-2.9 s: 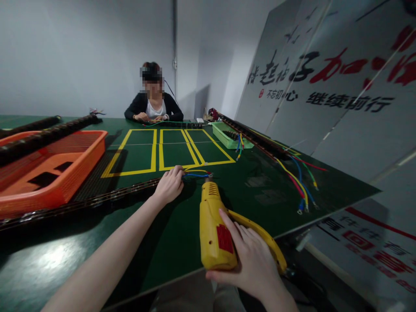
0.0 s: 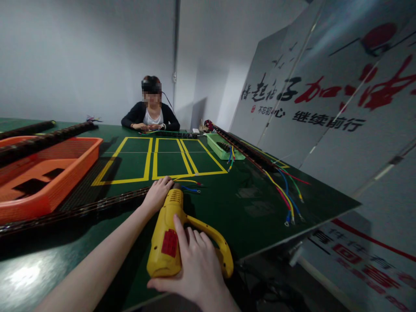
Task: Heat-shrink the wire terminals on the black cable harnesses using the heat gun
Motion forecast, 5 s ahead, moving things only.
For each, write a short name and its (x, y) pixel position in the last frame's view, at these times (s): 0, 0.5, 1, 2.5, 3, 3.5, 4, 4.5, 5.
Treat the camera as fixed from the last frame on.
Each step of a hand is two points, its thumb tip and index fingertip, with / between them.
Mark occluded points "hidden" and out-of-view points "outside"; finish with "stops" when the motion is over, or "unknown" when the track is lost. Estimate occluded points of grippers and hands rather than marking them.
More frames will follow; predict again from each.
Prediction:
yellow heat gun: (168, 236) (191, 236) (197, 236) (194, 235) (175, 234) (167, 236) (167, 235) (170, 236) (189, 238)
black cable harness with colored wires: (78, 212) (94, 210) (92, 209) (77, 213) (81, 211) (70, 215) (69, 216) (61, 222) (60, 223)
left hand: (168, 190)/(174, 185) (168, 189)/(173, 186) (167, 189)/(173, 186) (165, 189)/(171, 185) (165, 189)/(171, 185) (165, 191)/(168, 185) (163, 191)/(168, 186) (161, 194)/(167, 187) (159, 193)/(166, 188)
right hand: (147, 294)/(176, 215) (175, 290)/(197, 215) (182, 290)/(204, 217) (180, 287)/(202, 213) (154, 288)/(183, 212) (144, 292)/(176, 213) (144, 296)/(175, 214) (153, 294)/(177, 216) (176, 296)/(194, 216)

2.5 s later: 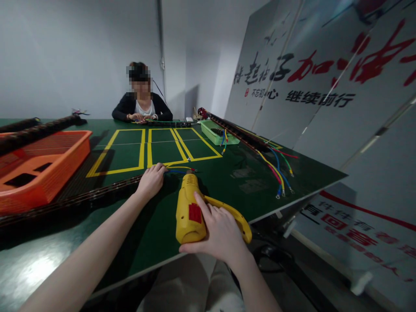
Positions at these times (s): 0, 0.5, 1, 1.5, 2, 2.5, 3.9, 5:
yellow heat gun: (190, 211) (173, 211) (165, 213) (165, 213) (168, 213) (186, 213) (179, 218) (162, 218)
black cable harness with colored wires: (75, 201) (79, 200) (68, 204) (67, 205) (60, 210) stops
right hand: (180, 254)/(197, 191) (156, 256)/(179, 191) (147, 260)/(172, 193) (147, 263)/(172, 194) (156, 261)/(174, 196) (177, 261)/(190, 195) (170, 267)/(184, 195) (149, 273)/(169, 198)

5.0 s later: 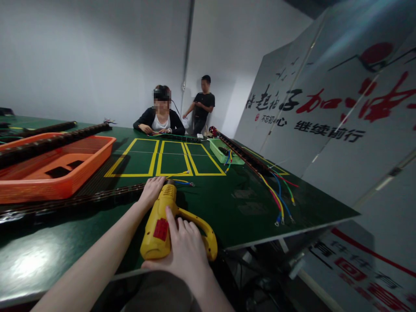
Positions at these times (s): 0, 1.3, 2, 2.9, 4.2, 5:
yellow heat gun: (161, 224) (185, 226) (163, 225) (187, 216) (186, 217) (162, 226)
left hand: (165, 186)/(167, 184) (167, 183)/(169, 183) (166, 183)/(168, 184) (165, 184)/(169, 182) (165, 174)/(168, 182) (164, 174)/(168, 182)
right hand: (141, 274)/(169, 206) (169, 268)/(193, 209) (146, 271)/(171, 207) (175, 255)/(194, 202) (173, 256)/(193, 203) (149, 269)/(171, 207)

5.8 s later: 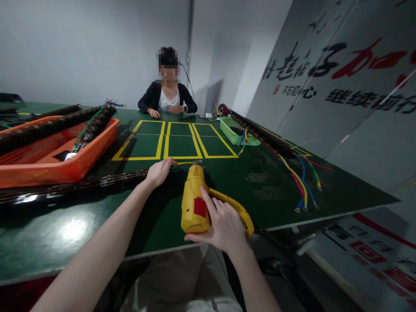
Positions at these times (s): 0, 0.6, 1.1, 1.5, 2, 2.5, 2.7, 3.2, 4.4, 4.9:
yellow heat gun: (196, 201) (176, 210) (185, 205) (196, 202) (197, 203) (172, 206) (172, 207) (187, 203) (169, 209) (201, 198)
right hand: (185, 240)/(203, 186) (164, 253)/(183, 192) (172, 249)/(192, 189) (185, 241)/(204, 188) (186, 241)/(206, 188) (160, 250)/(182, 188) (159, 250)/(180, 190) (175, 242)/(195, 187) (154, 252)/(177, 192) (188, 234)/(209, 186)

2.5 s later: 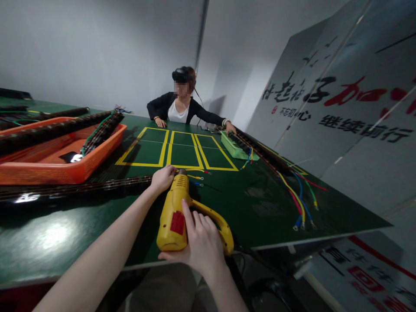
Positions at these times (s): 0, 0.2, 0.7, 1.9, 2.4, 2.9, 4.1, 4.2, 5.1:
yellow heat gun: (174, 215) (173, 216) (188, 213) (170, 218) (202, 208) (189, 212) (208, 204) (213, 202) (190, 220)
black cable harness with colored wires: (88, 187) (89, 188) (87, 186) (85, 186) (84, 187) (86, 185) (86, 186) (84, 185) (105, 189)
left hand: (174, 170)/(177, 173) (175, 167)/(177, 173) (175, 172)/(175, 173) (174, 162)/(176, 173) (175, 163)/(179, 173) (176, 163)/(179, 174) (182, 184)/(178, 173) (179, 186)/(175, 173) (187, 183)/(183, 176)
right hand: (158, 261)/(184, 198) (158, 261)/(183, 199) (175, 254)/(197, 198) (153, 263)/(180, 201) (188, 246)/(211, 197) (173, 252)/(199, 198) (196, 232)/(219, 193) (200, 228)/(223, 192) (194, 211)/(201, 189)

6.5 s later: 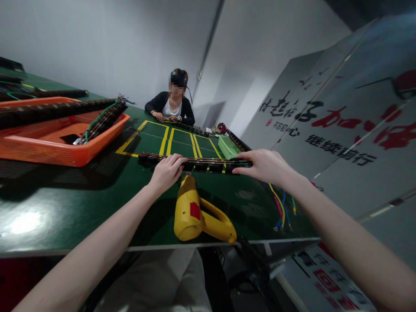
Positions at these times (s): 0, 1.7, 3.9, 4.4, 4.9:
black cable harness with colored wires: (198, 165) (242, 154) stops
black cable harness with green wire: (104, 120) (104, 120) (108, 119) (136, 141) (125, 157)
left hand: (182, 166)/(186, 160) (175, 171)/(180, 168) (104, 125)/(91, 117) (119, 147)/(127, 142) (97, 169)/(107, 157)
right hand: (233, 168)/(236, 159) (241, 160)/(244, 155) (205, 217)/(202, 205) stops

